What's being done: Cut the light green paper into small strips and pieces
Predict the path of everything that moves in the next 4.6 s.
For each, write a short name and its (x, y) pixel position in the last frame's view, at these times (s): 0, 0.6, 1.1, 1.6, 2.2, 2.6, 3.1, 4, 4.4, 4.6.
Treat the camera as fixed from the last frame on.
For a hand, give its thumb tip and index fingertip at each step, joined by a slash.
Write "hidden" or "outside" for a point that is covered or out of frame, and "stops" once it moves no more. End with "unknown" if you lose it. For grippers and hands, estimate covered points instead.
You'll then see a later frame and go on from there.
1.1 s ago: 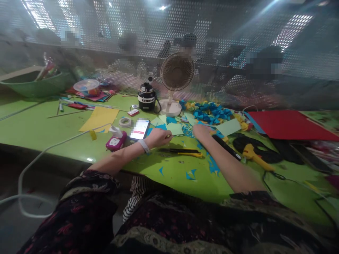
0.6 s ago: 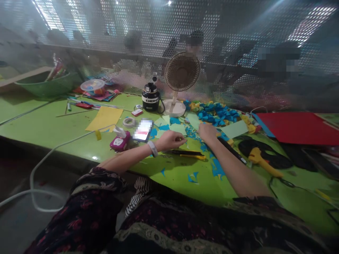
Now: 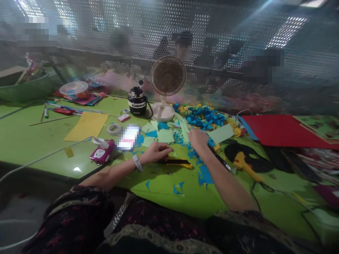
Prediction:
light green paper sheet: (185, 132) (186, 147) (182, 147) (178, 149) (181, 150) (181, 152) (182, 154) (181, 157) stops
left hand: (174, 151)/(171, 153) (182, 148)/(181, 150) (180, 160)/(179, 156) (177, 154)/(166, 161) (176, 156)/(171, 157) (177, 157)/(172, 155) (178, 160)/(174, 158) (179, 161)/(174, 162) stops
right hand: (189, 134)/(190, 136) (183, 156)/(181, 158) (179, 151)/(179, 152) (186, 146)/(179, 149) (177, 152)/(179, 148) (179, 150)/(181, 149) stops

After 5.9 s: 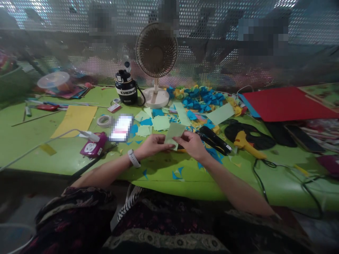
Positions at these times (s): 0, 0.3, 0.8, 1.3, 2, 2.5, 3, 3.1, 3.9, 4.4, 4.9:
yellow and black utility knife: (179, 148) (179, 148) (179, 148) (179, 148) (179, 148) (179, 148) (167, 144) (175, 133) (184, 123) (184, 127) (183, 127)
light green paper sheet: (174, 135) (176, 134) (172, 129) (175, 127) (174, 126) (167, 131) (157, 118) (154, 116) (152, 114) (156, 117) (155, 118)
left hand: (174, 147)/(173, 144) (174, 147)/(173, 144) (171, 142)/(169, 136) (169, 142)/(167, 135) (168, 139)/(166, 132) (168, 134)/(162, 137) (157, 119)/(153, 127) (155, 117)/(150, 125) (152, 115)/(150, 123) (157, 118)/(154, 126) (156, 118)/(155, 124)
right hand: (171, 139)/(175, 139) (174, 137)/(179, 139) (171, 140)/(180, 144) (171, 145)/(174, 146) (178, 142)/(180, 142) (176, 146)/(176, 147) (174, 146)/(173, 142) (180, 137)/(179, 133) (192, 128)/(190, 120) (189, 130)/(184, 125) (189, 131)/(185, 125)

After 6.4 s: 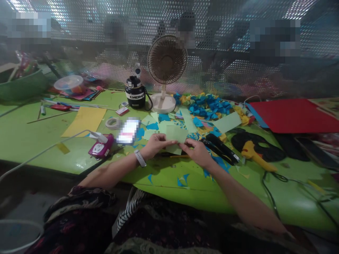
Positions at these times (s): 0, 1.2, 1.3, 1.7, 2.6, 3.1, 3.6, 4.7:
light green paper sheet: (175, 137) (175, 141) (175, 139) (179, 141) (179, 142) (180, 142) (181, 144) (176, 141)
left hand: (177, 140)/(169, 143) (174, 136)/(172, 136) (175, 137)/(173, 136) (179, 144)/(178, 141) (180, 146)/(178, 141) (179, 147)/(178, 142) (182, 148)/(177, 150) (178, 147)/(176, 150)
right hand: (178, 143)/(185, 150) (180, 150)/(174, 151) (181, 148)/(177, 148) (183, 141)/(185, 143) (181, 143)/(186, 134) (183, 141)/(186, 134) (186, 140)/(187, 134) (181, 149)/(179, 139)

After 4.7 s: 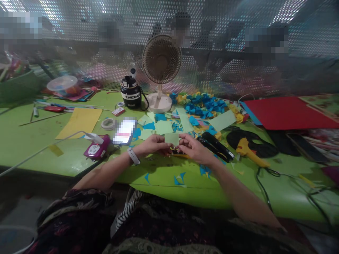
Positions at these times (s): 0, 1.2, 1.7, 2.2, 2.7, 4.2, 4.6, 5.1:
yellow and black utility knife: (175, 152) (175, 152) (170, 152) (185, 131) (189, 128) (185, 133) (181, 136) (169, 156)
light green paper sheet: (172, 140) (173, 140) (165, 129) (159, 122) (159, 123) (163, 128) (163, 128) (159, 124)
left hand: (174, 146)/(172, 149) (173, 146)/(170, 145) (166, 131)/(160, 134) (158, 121)/(156, 126) (159, 122)/(156, 128) (163, 126)/(156, 134) (163, 126)/(156, 135) (158, 119)/(154, 125)
right hand: (177, 148)/(175, 138) (176, 148)/(173, 133) (172, 157)/(172, 151) (191, 135)/(191, 131) (196, 133)/(195, 125) (191, 137)/(187, 131) (186, 139)/(183, 134) (176, 157)/(172, 154)

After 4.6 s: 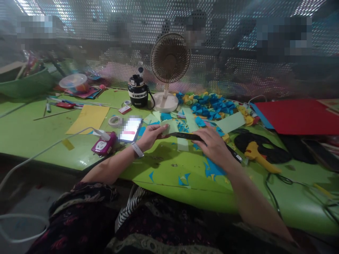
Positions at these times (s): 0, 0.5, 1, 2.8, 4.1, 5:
yellow and black utility knife: (188, 136) (174, 156) (181, 163) stops
light green paper sheet: (169, 128) (165, 123) (152, 136) stops
light green paper strip: (183, 145) (183, 145) (185, 143) hidden (184, 137) (181, 143)
left hand: (169, 126)/(162, 134) (164, 118)/(160, 124) (158, 134)/(146, 135) (280, 113)/(264, 119) (184, 144)/(184, 144) (187, 150)/(188, 152)
right hand: (193, 140)/(189, 134) (181, 157)/(177, 154) (182, 150)/(179, 146) (183, 143)/(181, 139) (186, 142)/(187, 145) (183, 143)/(187, 144)

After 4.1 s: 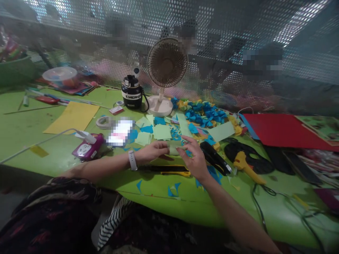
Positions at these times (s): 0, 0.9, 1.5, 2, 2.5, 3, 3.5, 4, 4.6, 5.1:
light green paper strip: (175, 148) (173, 154) (176, 156) (176, 157) (176, 155) (174, 155) (173, 149) (171, 149) (178, 144) (172, 144)
left hand: (175, 151)/(175, 151) (178, 158)/(179, 159) (178, 158)/(179, 159) (178, 158)/(180, 161) (178, 159)/(178, 162) (179, 165)/(176, 166) (177, 160)/(175, 163) (174, 159)/(172, 162) (169, 149)/(167, 150) (171, 146)/(166, 147)
right hand: (178, 149)/(179, 152) (175, 150)/(178, 151) (177, 147)/(178, 149) (177, 148)/(178, 151) (176, 147)/(179, 151) (175, 149)/(178, 153) (170, 152)/(184, 159) (173, 158)/(176, 161) (179, 152)/(182, 156) (178, 153)/(178, 154)

